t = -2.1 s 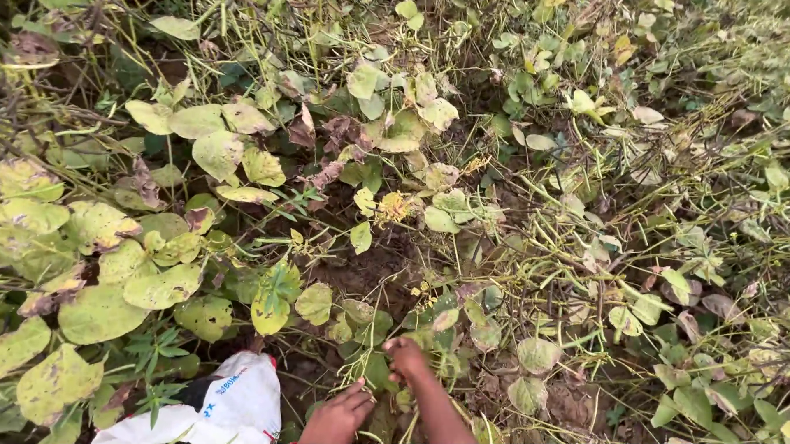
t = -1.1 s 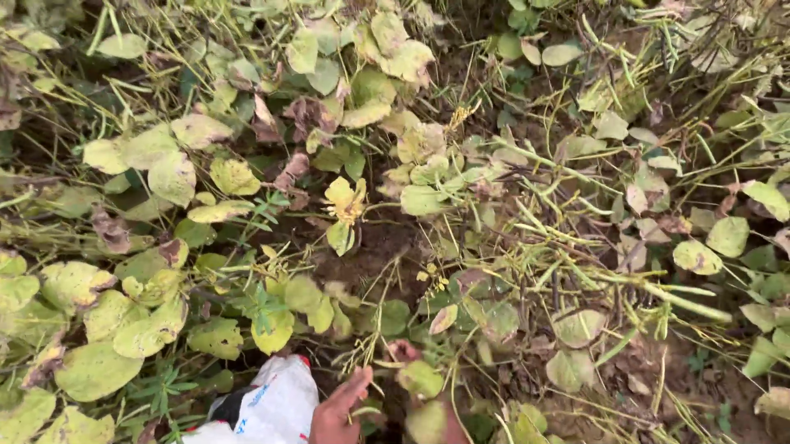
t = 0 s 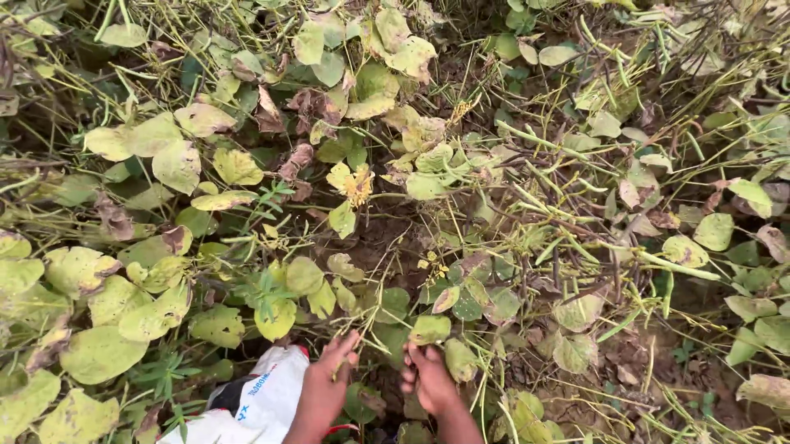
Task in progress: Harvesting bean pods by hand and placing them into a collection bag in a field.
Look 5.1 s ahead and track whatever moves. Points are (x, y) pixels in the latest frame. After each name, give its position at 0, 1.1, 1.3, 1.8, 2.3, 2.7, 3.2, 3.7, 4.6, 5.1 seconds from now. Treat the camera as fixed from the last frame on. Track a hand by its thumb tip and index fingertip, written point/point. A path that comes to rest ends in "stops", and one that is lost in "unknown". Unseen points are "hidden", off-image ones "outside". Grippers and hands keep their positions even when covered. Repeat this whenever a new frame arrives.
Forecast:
bean plant with long green pods: (568, 228) (568, 228) (568, 228) (568, 228) (568, 228) (568, 228) (568, 228) (568, 228) (525, 262) (531, 249)
handful of dark bean pods: (411, 364) (413, 360) (403, 347) (394, 362) (386, 374) (385, 347) (400, 385) (560, 348) (530, 384) (525, 383)
left hand: (356, 363)/(357, 332) (349, 326)/(357, 317) (345, 327)/(355, 324) (344, 335)/(356, 327) (345, 329)/(354, 342) (348, 326)/(360, 332) (344, 328)/(357, 351) (457, 354)/(463, 348) (481, 378)/(490, 367) (475, 377)/(475, 356)
right hand: (417, 344)/(409, 349) (411, 345)/(405, 353) (388, 340)/(387, 334) (400, 365)/(394, 364) (388, 347)/(379, 353) (371, 334)/(373, 321) (403, 365)/(399, 374) (560, 327)/(551, 321) (510, 369)/(513, 360) (514, 377)/(516, 359)

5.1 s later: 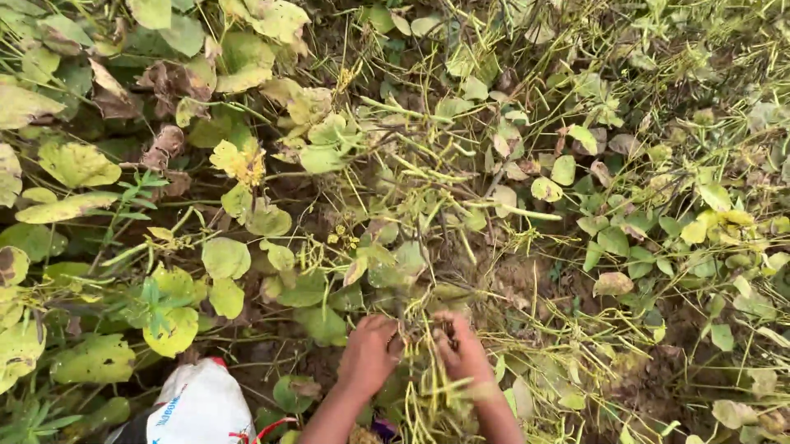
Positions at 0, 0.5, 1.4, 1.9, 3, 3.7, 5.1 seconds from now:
bean plant with long green pods: (426, 210) (433, 218) (414, 210) (433, 170) (409, 175) (409, 175) (437, 226)
handful of dark bean pods: (447, 335) (445, 348) (442, 374) (449, 336) hidden hidden hidden
left hand: (400, 343)/(398, 324) (401, 346)/(404, 338) (377, 332)/(383, 327) (354, 290)/(358, 287) outside (204, 360)/(197, 344) (402, 422)/(421, 414)
right hand: (436, 333)/(436, 316) (494, 353)/(466, 345) (438, 355)/(435, 357) (456, 312)/(447, 315) outside (443, 371)/(442, 356) (528, 400)/(515, 383)

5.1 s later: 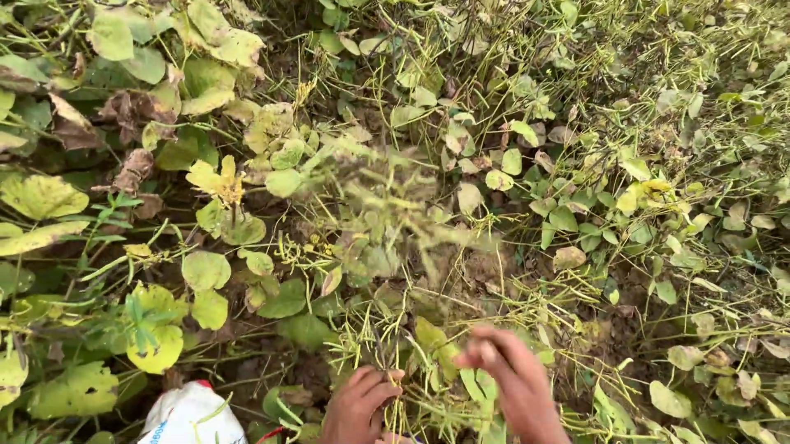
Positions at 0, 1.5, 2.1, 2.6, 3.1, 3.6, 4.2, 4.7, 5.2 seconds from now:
bean plant with long green pods: (389, 222) (379, 214) (372, 195) (384, 191) (375, 184) (380, 192) (366, 189) (392, 151) (392, 151)
handful of dark bean pods: hidden hidden hidden hidden hidden hidden (387, 315) (424, 305) (527, 266)
left hand: (376, 404)/(392, 393) (389, 442)/(389, 429) outside/(377, 439) outside/(378, 438) (380, 434)/(377, 419) (381, 433)/(384, 408) (247, 325)/(245, 316) (434, 341)/(432, 314) (487, 295)/(488, 282)
right hand: (482, 362)/(471, 350) (453, 299)/(439, 317) (397, 288)/(387, 306) (363, 351)/(371, 364) (391, 313)/(391, 319) (338, 346)/(339, 343) (381, 300)/(376, 312) (442, 305)/(427, 290) (564, 259)/(523, 249)

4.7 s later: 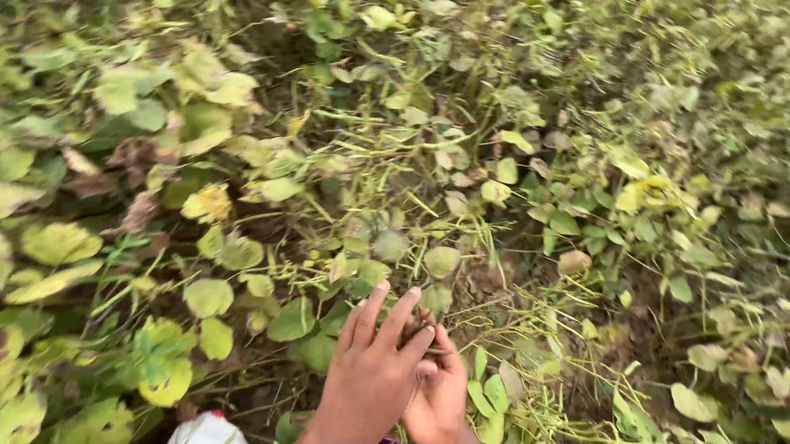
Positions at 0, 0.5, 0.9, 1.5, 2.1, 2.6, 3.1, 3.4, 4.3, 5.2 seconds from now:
bean plant with long green pods: (370, 179) (370, 179) (360, 220) (362, 257) (373, 247) (374, 224) (361, 227) (347, 283) (362, 259) (347, 309)
handful of dark bean pods: (420, 331) (522, 283) (503, 282) (477, 282) (469, 296) (455, 277) (441, 258) (446, 308) (425, 242) (466, 336)
left hand: (426, 366)/(422, 339) (474, 316)/(475, 303) (447, 292)/(436, 286) (414, 319)/(406, 300) (424, 309)/(433, 294) (411, 307)/(414, 294) (408, 281)/(416, 276) (425, 298)/(428, 281) (421, 319)/(420, 316) (438, 292)/(443, 288)
right hand: (438, 329)/(421, 315) (557, 272)/(517, 266) (464, 237)/(454, 254) (477, 269)/(476, 277) (448, 298)/(446, 295) (446, 218)/(449, 229) (428, 262)/(438, 262) (443, 317)/(450, 307) (423, 253)/(425, 251) (454, 335)/(460, 321)

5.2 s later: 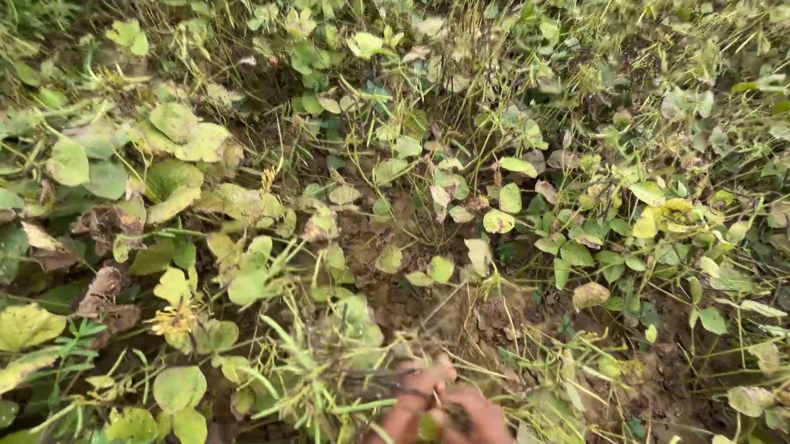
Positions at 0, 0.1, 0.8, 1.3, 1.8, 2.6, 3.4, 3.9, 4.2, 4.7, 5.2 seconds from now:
bean plant with long green pods: (321, 370) (336, 355) (315, 348) (311, 375) (291, 395) (302, 409) (345, 347) (355, 358) (346, 375) (378, 411) (338, 416)
handful of dark bean pods: (454, 417) (460, 401) (494, 306) (462, 371) (520, 328) (426, 330) (478, 343) outside outside hidden hidden
left hand: (419, 364)/(427, 352) (418, 342)/(425, 344) (404, 352)/(394, 349) (387, 387)/(392, 385) (368, 405)/(378, 384) (375, 437)/outside (359, 402)/(362, 394) (343, 437)/outside outside outside outside
right hand: (439, 416)/(447, 397) (467, 402)/(471, 383) (475, 303)/(477, 314) (444, 374)/(444, 371) (515, 311)/(505, 302) (407, 339)/(417, 338) (447, 362)/(452, 311) unknown

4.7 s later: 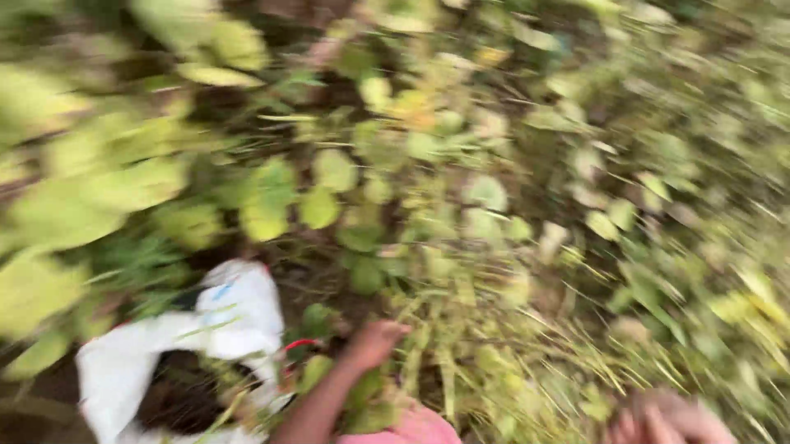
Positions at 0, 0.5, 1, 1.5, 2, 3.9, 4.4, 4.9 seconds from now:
bean plant with long green pods: (469, 314) (427, 296) (421, 300) (399, 295) (413, 277) (541, 222) (618, 207) (499, 269)
a few dark bean pods: hidden hidden hidden (653, 342) (508, 310) (481, 298) hidden hidden
left hand: (404, 331)/(405, 336) (392, 327)/(386, 340) (379, 318)/(377, 327) (362, 315)/(358, 325) (373, 315)/(375, 321) (487, 300)/(490, 234) (637, 268)/(569, 174) (520, 271)/(494, 228)
right hand: (578, 387)/(573, 380) (505, 331)/(503, 331) (507, 331)/(506, 322) (658, 353)/(666, 344) (508, 314)/(501, 311) (463, 295)/(467, 294) unknown

